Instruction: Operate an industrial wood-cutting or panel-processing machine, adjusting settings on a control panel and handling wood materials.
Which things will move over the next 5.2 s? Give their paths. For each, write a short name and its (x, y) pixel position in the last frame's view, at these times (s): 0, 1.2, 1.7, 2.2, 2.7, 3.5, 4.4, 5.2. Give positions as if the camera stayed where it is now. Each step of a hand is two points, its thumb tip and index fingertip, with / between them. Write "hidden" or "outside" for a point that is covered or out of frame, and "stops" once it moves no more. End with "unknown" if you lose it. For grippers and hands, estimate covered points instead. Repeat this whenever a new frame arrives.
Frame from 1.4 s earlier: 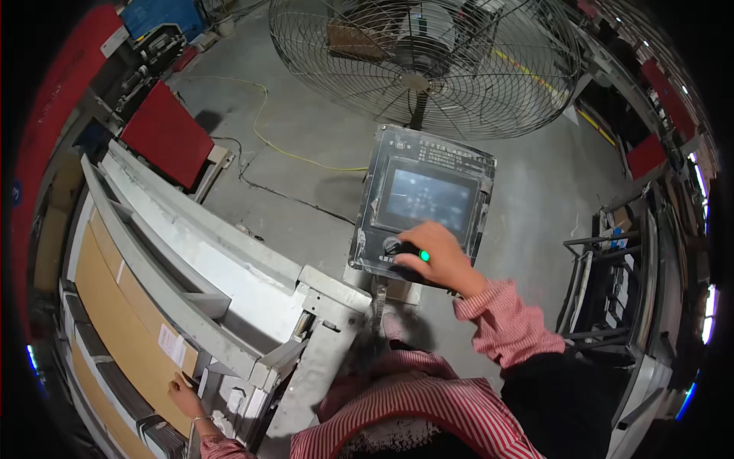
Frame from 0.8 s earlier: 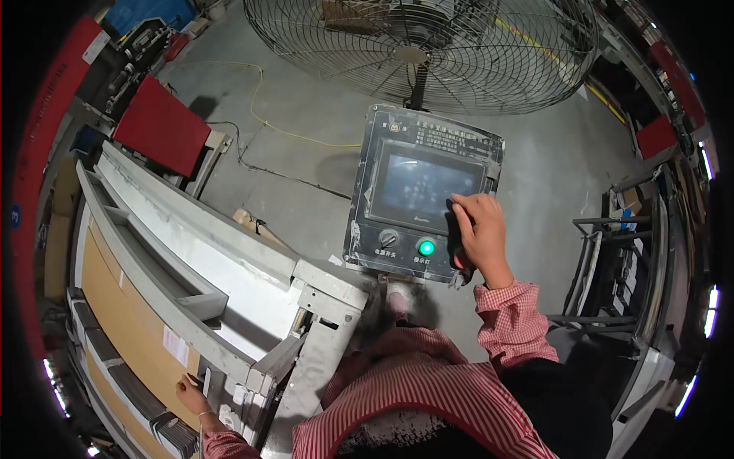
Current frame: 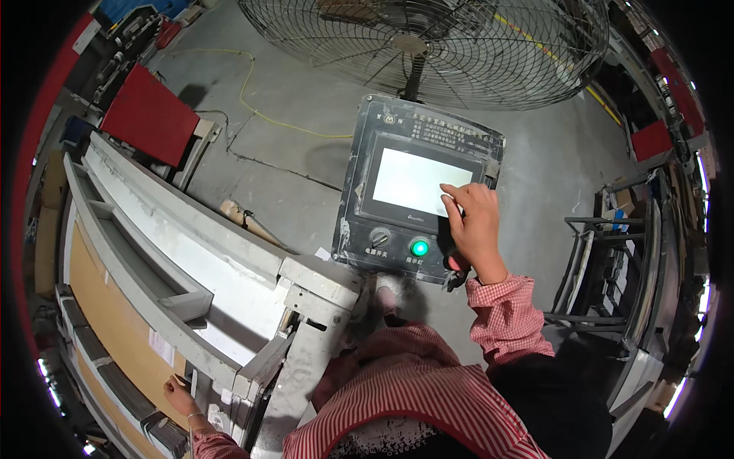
right hand: (448, 200)/(447, 189) (448, 194)/(446, 185) (435, 173)/(431, 161) (383, 132)/(378, 125) (417, 176)/(414, 170) (441, 189)/(439, 182) (435, 192)/(432, 185) (439, 208)/(438, 201)

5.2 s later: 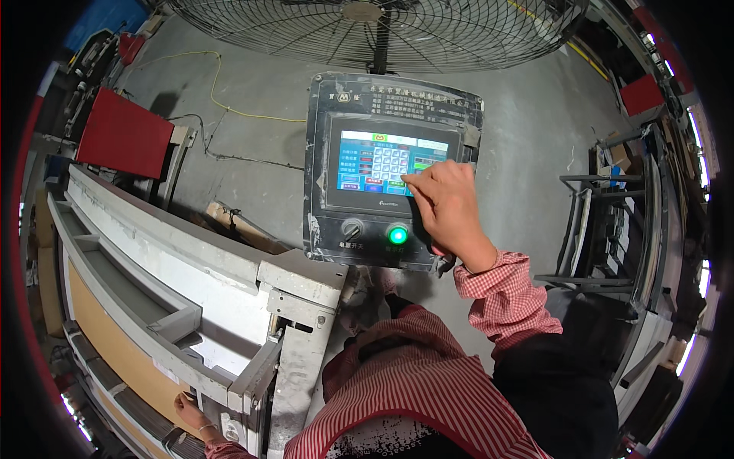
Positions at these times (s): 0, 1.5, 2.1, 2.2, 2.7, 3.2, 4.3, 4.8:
left hand: (180, 393)/(184, 395) (181, 394)/(186, 396) (182, 393)/(186, 395) (181, 393)/(186, 395) (181, 393)/(186, 394) (181, 393)/(186, 395) (192, 377)/(187, 381) (192, 386)/(191, 386)
right hand: (414, 189)/(411, 182) (395, 171)/(392, 162) (427, 211)/(423, 201) (423, 212)/(417, 203) (443, 206)/(440, 199) (439, 210)/(435, 203) (435, 173)/(436, 165) (366, 307)/(355, 297)

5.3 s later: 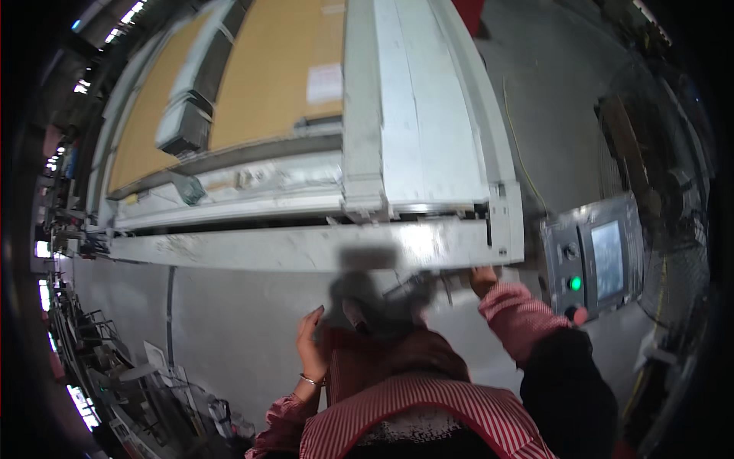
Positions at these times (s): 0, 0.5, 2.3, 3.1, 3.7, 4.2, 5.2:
long wooden stick with metal head: hidden (416, 299) outside (221, 36) (223, 43) stops
strapped bundle of grey strips: (204, 71) (204, 71) (176, 65) (123, 112) (137, 107) (125, 118) (129, 118)
long dark metal bar: hidden hidden (94, 176) (94, 176) (94, 176) (94, 176) (128, 174)
left hand: (327, 323)/(325, 311) (342, 380)/(344, 374) (155, 94)/(153, 87) (122, 146)/(113, 136) (108, 274)/(110, 271) (87, 240)/(84, 241) (107, 206)/(107, 202)
right hand: (480, 275)/(481, 265) (465, 301)/(466, 298) (305, 32)/(308, 47) (241, 67)/(254, 67) (127, 133)/(138, 130) (120, 154)/(123, 150) (96, 223)/(100, 217)

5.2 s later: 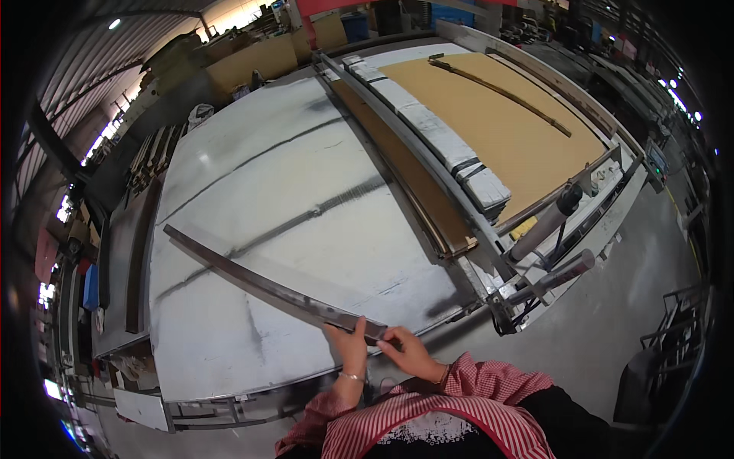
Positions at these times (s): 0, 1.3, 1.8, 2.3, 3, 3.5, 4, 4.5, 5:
long dark metal bar: (270, 288) (387, 195) (393, 191) (374, 169) hidden hidden hidden hidden hidden
left hand: (352, 317)/(322, 318) (392, 176)/(378, 174) (398, 176)/(382, 176) (395, 227)/(400, 228) (615, 288)/(611, 289) (639, 261)/(636, 262) (639, 226)/(636, 227) (629, 226)/(626, 229) (629, 241)/(625, 244)
right hand: (384, 347)/(384, 333) (450, 269)/(449, 273) (451, 276)/(449, 274) (564, 384)/(560, 386) (619, 360)/(617, 366) (644, 321)/(642, 328) (673, 229)/(671, 230) (668, 170)/(667, 169) (663, 170)/(663, 168)

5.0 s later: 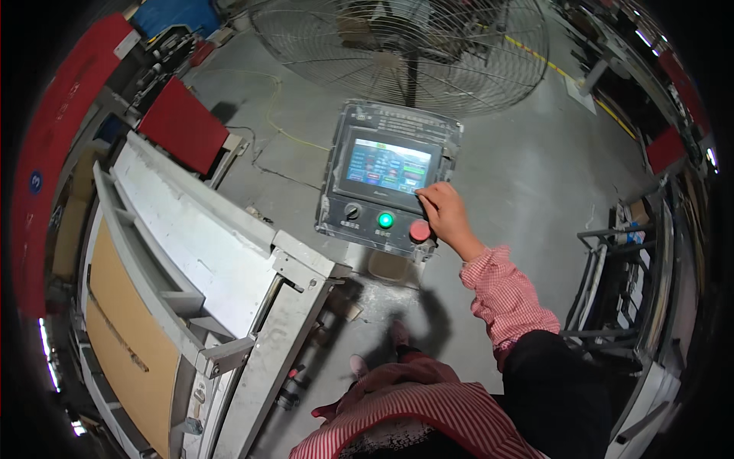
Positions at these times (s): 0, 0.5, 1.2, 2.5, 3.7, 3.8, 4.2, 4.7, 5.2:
left hand: (340, 397)/(340, 395) (355, 437)/(354, 436) outside outside (132, 426)/(132, 419) (132, 425)/(131, 417) (140, 436)/(141, 428) outside outside
right hand: (423, 198)/(420, 194) (474, 196)/(467, 187) (290, 458)/(292, 454) outside outside outside outside outside outside

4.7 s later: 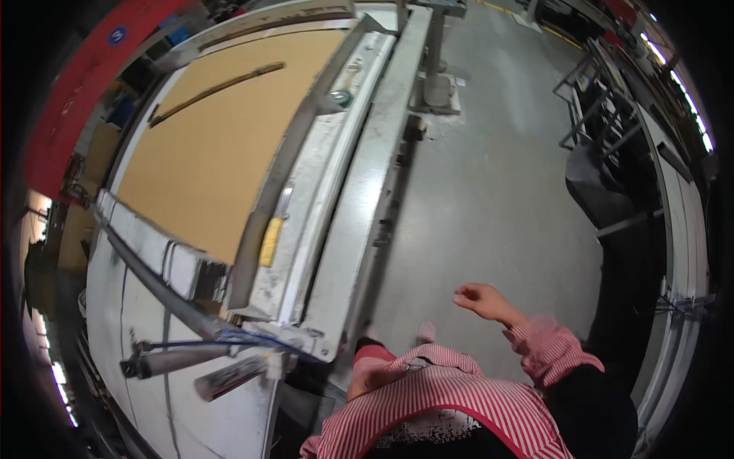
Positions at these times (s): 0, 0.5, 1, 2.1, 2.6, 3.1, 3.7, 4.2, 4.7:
long wooden stick with metal head: (212, 91) (212, 91) (212, 91) (212, 91) (212, 91) (216, 107) (210, 93) (221, 74) (227, 62)
left hand: (372, 375)/(371, 370) (423, 281)/(424, 281) (447, 182)/(444, 180) (330, 87)/(317, 82) (332, 91)/(316, 80) (305, 103)/(298, 98) (308, 91)/(301, 92) stops
right hand: (452, 302)/(454, 295) (476, 260)/(479, 259) (454, 134)/(448, 132) (347, 49)/(314, 41) (342, 30)/(330, 20) (262, 80)/(264, 79) (255, 79)/(259, 79) (265, 62)/(272, 65) (262, 50)/(265, 55)

